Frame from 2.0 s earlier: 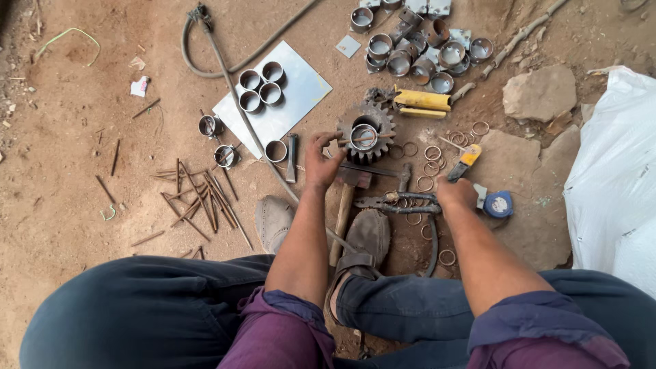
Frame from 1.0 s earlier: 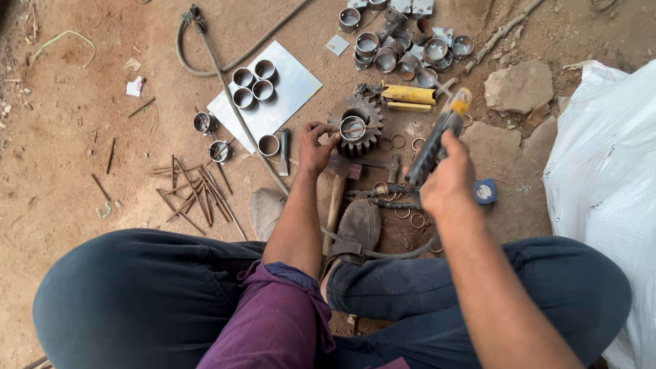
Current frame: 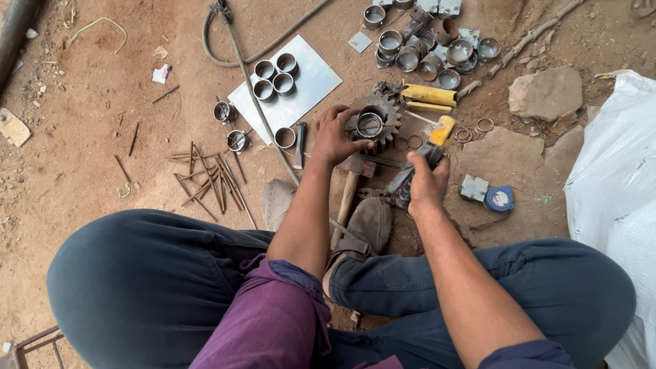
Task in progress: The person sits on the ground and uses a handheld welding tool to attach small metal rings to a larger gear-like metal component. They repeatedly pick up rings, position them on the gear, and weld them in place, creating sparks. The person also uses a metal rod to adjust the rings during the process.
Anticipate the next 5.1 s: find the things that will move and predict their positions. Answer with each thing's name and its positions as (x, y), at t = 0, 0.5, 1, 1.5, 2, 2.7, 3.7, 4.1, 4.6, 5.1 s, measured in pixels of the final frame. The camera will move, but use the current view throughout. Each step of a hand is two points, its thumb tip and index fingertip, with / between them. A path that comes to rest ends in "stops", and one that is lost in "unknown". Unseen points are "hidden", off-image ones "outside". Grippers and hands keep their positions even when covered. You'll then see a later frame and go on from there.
yellow and black welding electrode holder: (432, 153) (410, 154) (405, 152) (400, 154) (407, 149) (400, 149) (407, 149) (405, 149) (404, 149) (419, 145)
left hand: (370, 150)/(358, 112) (367, 141)/(358, 113) (364, 140)/(354, 116) (363, 121)/(362, 106) (364, 138)/(355, 116) (362, 127)/(356, 114) (363, 135)/(356, 117) (364, 138)/(358, 118) (366, 120)/(360, 113) (359, 133)/(357, 114)
right hand: (411, 157)/(426, 154) (391, 159)/(407, 159) (386, 157)/(399, 158) (383, 160)/(393, 159) (387, 154)/(400, 155) (381, 154)/(395, 150) (388, 152)/(401, 151) (385, 153)/(396, 154) (385, 154)/(394, 154) (401, 144)/(413, 144)

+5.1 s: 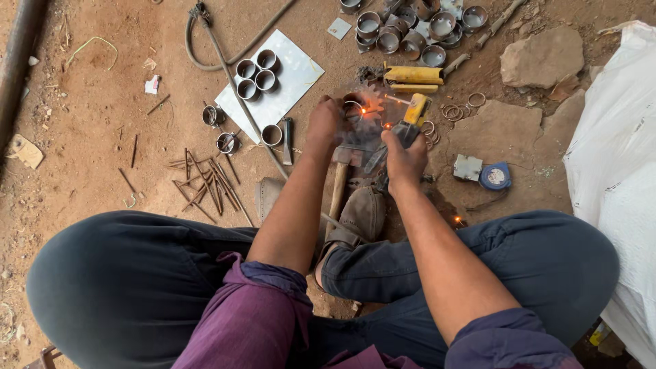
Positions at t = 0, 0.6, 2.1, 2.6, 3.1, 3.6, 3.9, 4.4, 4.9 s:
yellow and black welding electrode holder: (406, 131) (417, 128) (421, 122) (420, 123) (420, 123) (424, 124) stops
metal ring with cross pin: (352, 111) (349, 115) outside (431, 12) (421, 24) (356, 65) (338, 114) (340, 115) (344, 116)
left hand: (346, 125)/(343, 106) (353, 134)/(344, 106) (431, 64)/outside (435, 69)/outside (431, 74)/outside (372, 84)/(348, 60) (354, 123)/(327, 112) (331, 112)/(326, 110) (345, 120)/(338, 114)
right hand: (386, 132)/(400, 131) (396, 127)/(408, 130) (395, 124)/(410, 129) (394, 123)/(410, 128) (395, 124)/(409, 131) (401, 121)/(415, 127) stops

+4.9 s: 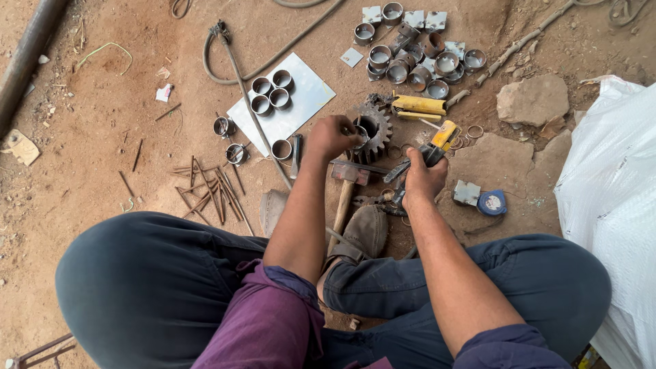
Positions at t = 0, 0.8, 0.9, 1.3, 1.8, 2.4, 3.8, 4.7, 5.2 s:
yellow and black welding electrode holder: (434, 152) (432, 154) (432, 152) (429, 152) (414, 154) (403, 160) (396, 165) stops
left hand: (357, 141)/(350, 134) (351, 133)/(346, 131) (347, 131)/(341, 129) (337, 133)/(331, 130) (321, 94)/(319, 111) (305, 95)/(315, 112) (355, 167)/(354, 148) stops
right hand: (411, 151)/(425, 156) (409, 152)/(423, 157) (410, 152)/(423, 157) (407, 153)/(420, 157) (392, 156)/(409, 159) (382, 163)/(400, 165) (375, 169)/(391, 172) (374, 168)/(389, 169) (373, 172)/(384, 170)

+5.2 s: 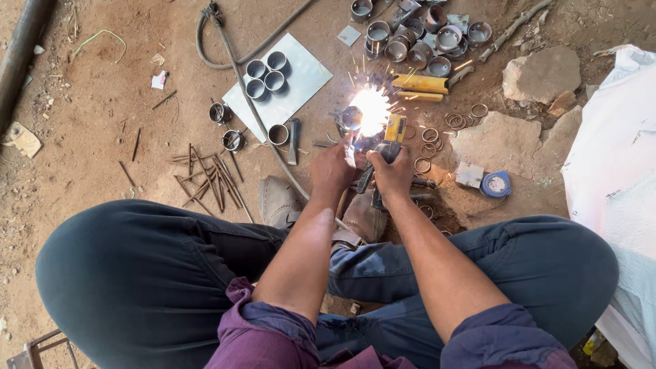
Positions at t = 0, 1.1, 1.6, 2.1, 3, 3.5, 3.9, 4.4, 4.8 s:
left hand: (352, 154)/(351, 130) (350, 150)/(350, 129) (351, 147)/(350, 129) (352, 146)/(350, 129) (352, 147)/(349, 130) (350, 142)/(347, 141) (352, 129)/(348, 107) (345, 127)/(352, 93) (343, 126)/(352, 115)

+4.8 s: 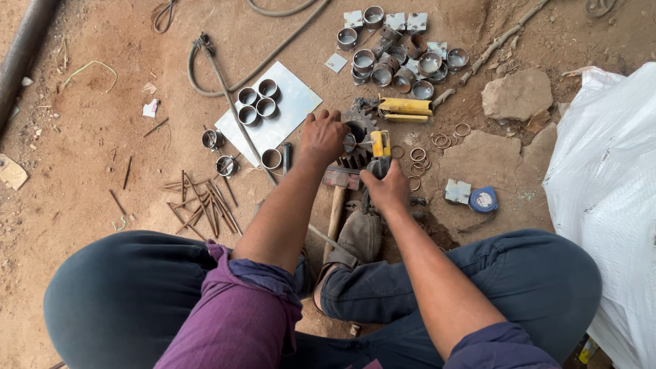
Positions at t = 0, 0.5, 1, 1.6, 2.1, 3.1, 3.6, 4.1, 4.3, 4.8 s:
yellow and black welding electrode holder: (379, 165) (378, 166) (406, 159) (409, 162) (407, 160) stops
metal ring with cross pin: (345, 141) (347, 140) (347, 140) (345, 140) (345, 138) (364, 81) (485, 75) (504, 112) (496, 111) (433, 91)
left hand: (339, 147)/(347, 136) (345, 157)/(349, 133) (343, 126)/(344, 119) (339, 143)/(327, 143) (345, 139)/(339, 141) (367, 82)/(361, 78) (465, 68)/(460, 63) (479, 91)/(481, 83) (471, 86)/(470, 83) (423, 78)/(419, 72)
right hand: (366, 175)/(380, 173) (366, 179)/(383, 170) (389, 158)/(396, 164) (389, 159)/(401, 162) (388, 160)/(400, 161) (383, 158)/(397, 162) stops

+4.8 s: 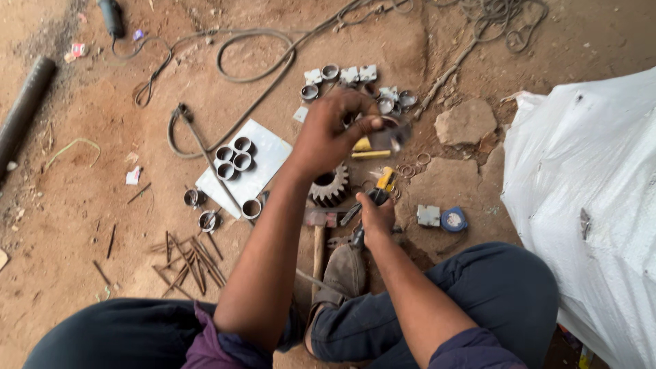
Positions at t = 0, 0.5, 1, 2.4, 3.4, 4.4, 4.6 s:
yellow and black welding electrode holder: (378, 195) (393, 209) (392, 212) (393, 216) (375, 214) stops
metal ring with cross pin: (387, 136) (334, 165) (304, 162) (208, 203) stops
plain metal pipe ring: (251, 209) (251, 209) (251, 209) (253, 206) (342, 182) (334, 191) (334, 191)
left hand: (378, 127)/(374, 121) (332, 161)/(327, 158) (303, 158)/(298, 160) (273, 212)/(251, 199) (349, 195)/(338, 163) (303, 214)/(300, 212) (306, 218)/(303, 215)
right hand: (358, 194)/(371, 197) (382, 203)/(391, 208) (380, 207)/(388, 211) (387, 212)/(399, 217) (413, 152)/(418, 138) (459, 122)/(463, 112) (460, 120)/(463, 111)

